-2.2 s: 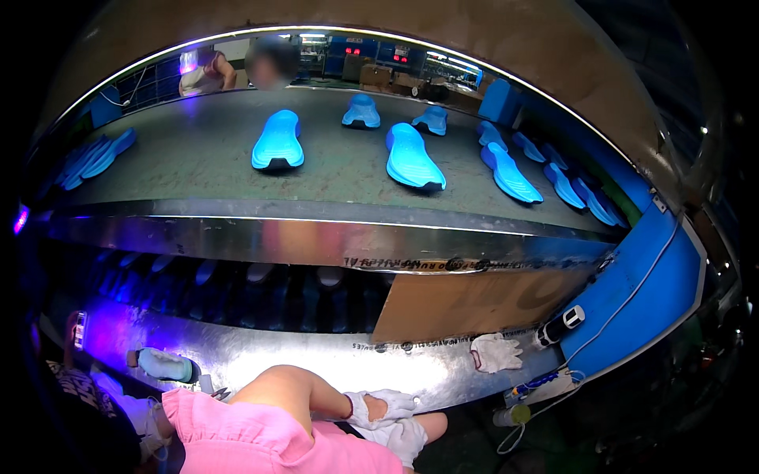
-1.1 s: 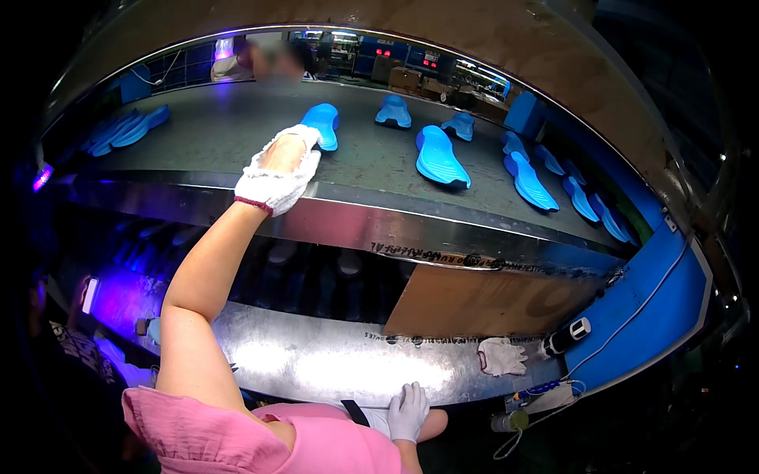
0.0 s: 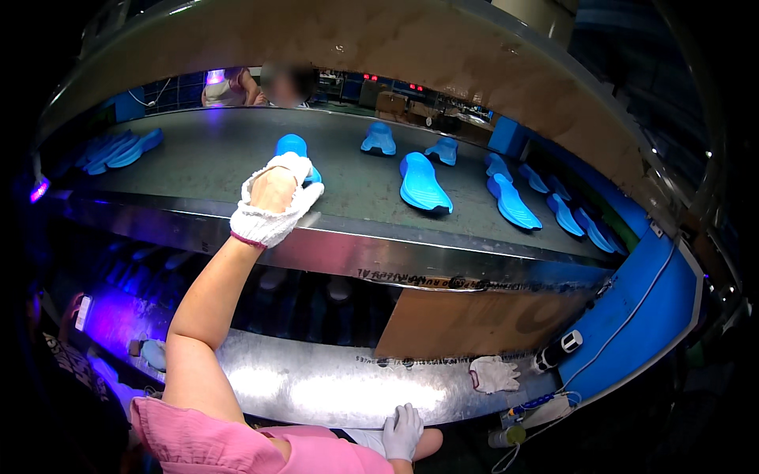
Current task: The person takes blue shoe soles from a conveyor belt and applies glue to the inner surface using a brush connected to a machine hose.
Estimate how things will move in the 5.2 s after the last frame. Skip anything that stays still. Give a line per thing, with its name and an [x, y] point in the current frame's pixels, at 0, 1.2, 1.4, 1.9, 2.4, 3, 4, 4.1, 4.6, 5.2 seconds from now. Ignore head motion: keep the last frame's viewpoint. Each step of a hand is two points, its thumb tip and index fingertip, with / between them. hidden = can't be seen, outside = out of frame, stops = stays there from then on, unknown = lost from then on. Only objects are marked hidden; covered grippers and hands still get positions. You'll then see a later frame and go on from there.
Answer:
blue shoe sole: [423, 185] [391, 171] [391, 179] stops
left hand: [316, 187]/[307, 175] [416, 218]/[413, 193] [391, 215]/[378, 185] [350, 216]/[340, 205] [346, 203]/[334, 208] [349, 208]/[342, 206] [376, 458]/[380, 456] [377, 459]/[381, 457] [376, 457]/[382, 455] [388, 459]/[394, 456]
right hand: [391, 419]/[399, 409] [394, 416]/[403, 405] [392, 422]/[401, 412] [395, 420]/[400, 412] [393, 430]/[396, 424] [394, 432]/[394, 428] [400, 436]/[400, 431] [400, 435]/[400, 430] unknown

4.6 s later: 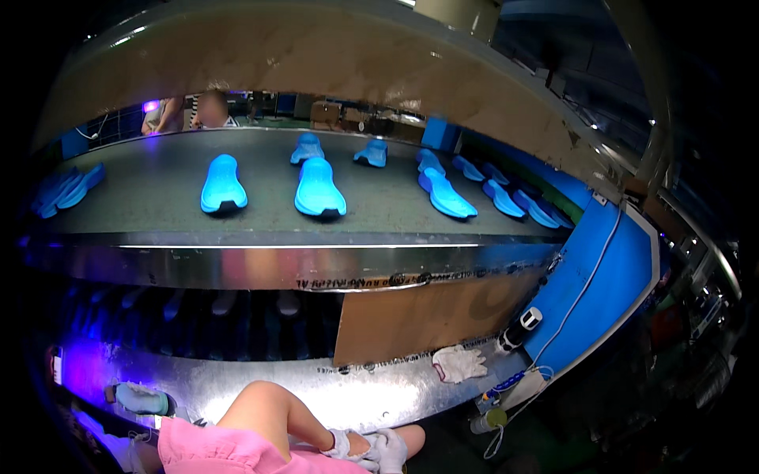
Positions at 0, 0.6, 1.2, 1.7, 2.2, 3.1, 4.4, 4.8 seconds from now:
blue shoe sole: [446, 194] [446, 194] [446, 194] [439, 192] [412, 188] [415, 192] stops
left hand: [362, 465]/[368, 462] [374, 464]/[379, 461] [455, 370]/[463, 359] [463, 220]/[459, 223] [447, 221]/[440, 213] [471, 235]/[458, 223] [466, 233]/[456, 217] [462, 231]/[455, 225]

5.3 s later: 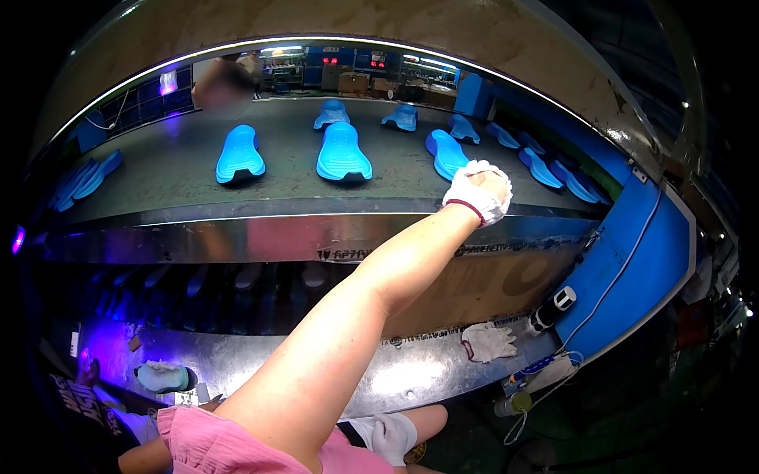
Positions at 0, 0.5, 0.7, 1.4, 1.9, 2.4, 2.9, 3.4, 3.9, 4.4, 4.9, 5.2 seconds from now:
left hand: [500, 196]/[493, 194] [500, 197]/[493, 194] [496, 196]/[491, 194] [503, 195]/[487, 191] [538, 230]/[552, 220] [497, 417]/[494, 418] [512, 440]/[514, 434] [525, 417]/[523, 426] [523, 417]/[522, 424] [526, 417]/[525, 432] [526, 414]/[527, 423] [521, 406]/[519, 412]
right hand: [379, 422]/[377, 419] [378, 421]/[377, 418] [377, 422]/[376, 418] [377, 420]/[376, 415] [387, 420]/[386, 414] [521, 413]/[530, 409] [503, 410]/[521, 393] [509, 411]/[521, 397] [508, 413]/[518, 397] [527, 390]/[534, 396] [533, 396]/[534, 403] [533, 393]/[530, 407]

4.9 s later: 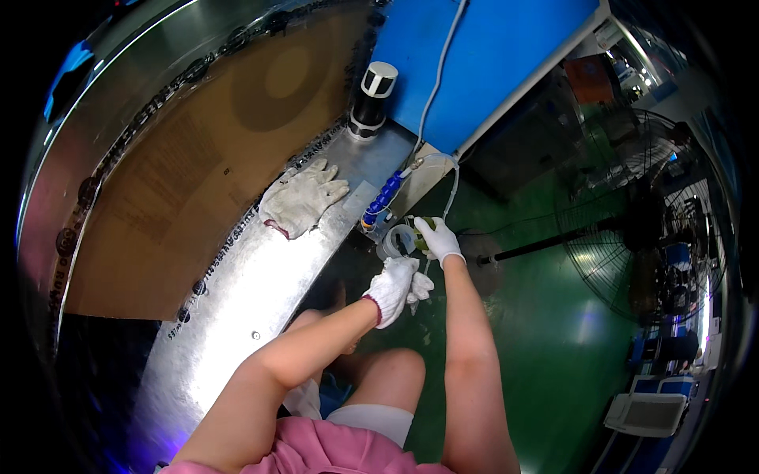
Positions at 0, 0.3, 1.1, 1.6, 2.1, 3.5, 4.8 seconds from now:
round yellow-green lid: [425, 232] [419, 233] [397, 236] [403, 239] stops
black glue brush with hose: hidden [393, 250] [286, 217] [299, 205] [315, 186] hidden [358, 193]
left hand: [416, 262]/[426, 272] [393, 275]/[401, 273] [284, 232]/[304, 232] [322, 217]/[327, 202] [160, 374]/[148, 347] unknown
right hand: [416, 221]/[425, 225] [415, 217]/[424, 231] [399, 225]/[419, 218] [296, 238]/[303, 227] [317, 185]/[327, 180] [359, 181]/[366, 167] [373, 198]/[366, 196]

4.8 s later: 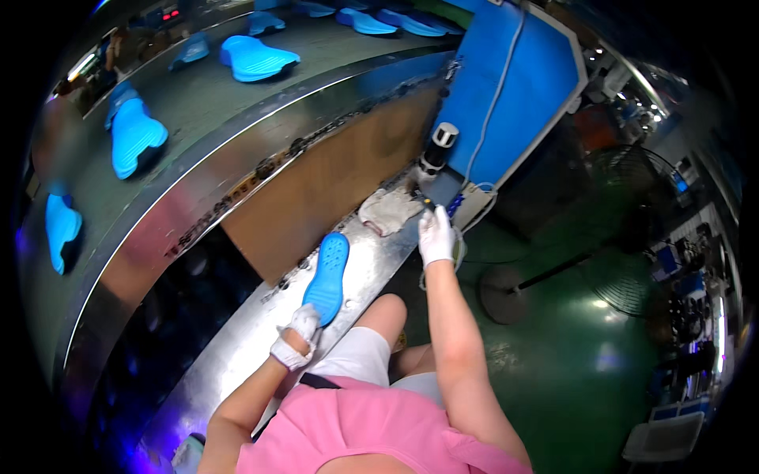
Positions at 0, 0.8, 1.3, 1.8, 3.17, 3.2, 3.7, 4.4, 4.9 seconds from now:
blue shoe sole: [327, 278] [334, 278] [326, 274] [324, 277] [316, 306] [316, 306] [316, 306] [304, 305] [303, 301]
black glue brush with hose: [431, 205] [391, 246] [345, 252] [339, 269] [418, 283] [417, 284] [428, 282] [402, 259] [397, 270]
loose white work glove with red cuff: [390, 210] [390, 210] [390, 210] [390, 210] [349, 290] [350, 292] [386, 214] [377, 214] [377, 214]
left hand: [315, 330]/[317, 325] [334, 333]/[339, 324] [332, 330]/[335, 323] [325, 331]/[327, 325] [353, 327]/[346, 303] [350, 334]/[344, 310] [380, 209]/[382, 195] [292, 354]/[285, 332] [259, 317]/[295, 312]
right hand: [441, 208]/[435, 208] [401, 246]/[399, 242] [339, 262]/[339, 254] [332, 275]/[333, 269] [438, 291]/[436, 281] [437, 291]/[436, 282] [447, 290]/[443, 281] [408, 268]/[417, 257] [409, 273]/[408, 263]

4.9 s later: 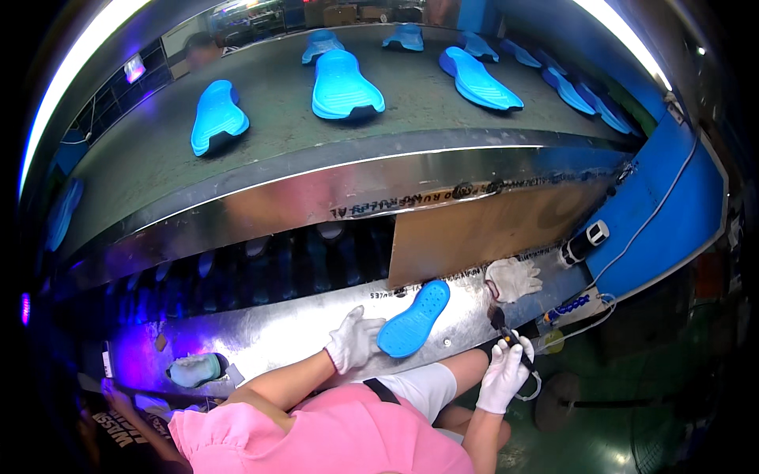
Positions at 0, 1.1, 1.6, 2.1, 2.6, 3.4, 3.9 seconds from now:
blue shoe sole: [414, 319] [419, 317] [438, 309] [461, 305] [458, 301] [470, 308] [476, 316]
black glue brush with hose: [510, 339] [472, 337] [505, 324] [519, 331] [510, 336] [512, 319] [495, 317]
left hand: [360, 306]/[394, 321] [397, 306]/[432, 330] [411, 301]/[449, 319] [424, 295]/[475, 323] [424, 292]/[468, 315] [437, 301]/[482, 321] [429, 304]/[477, 328]
right hand: [518, 347]/[521, 337] [473, 341]/[479, 333] [508, 331]/[513, 318] [525, 339]/[526, 328] [511, 336]/[516, 332] [516, 319]/[521, 314] [494, 318]/[498, 314]

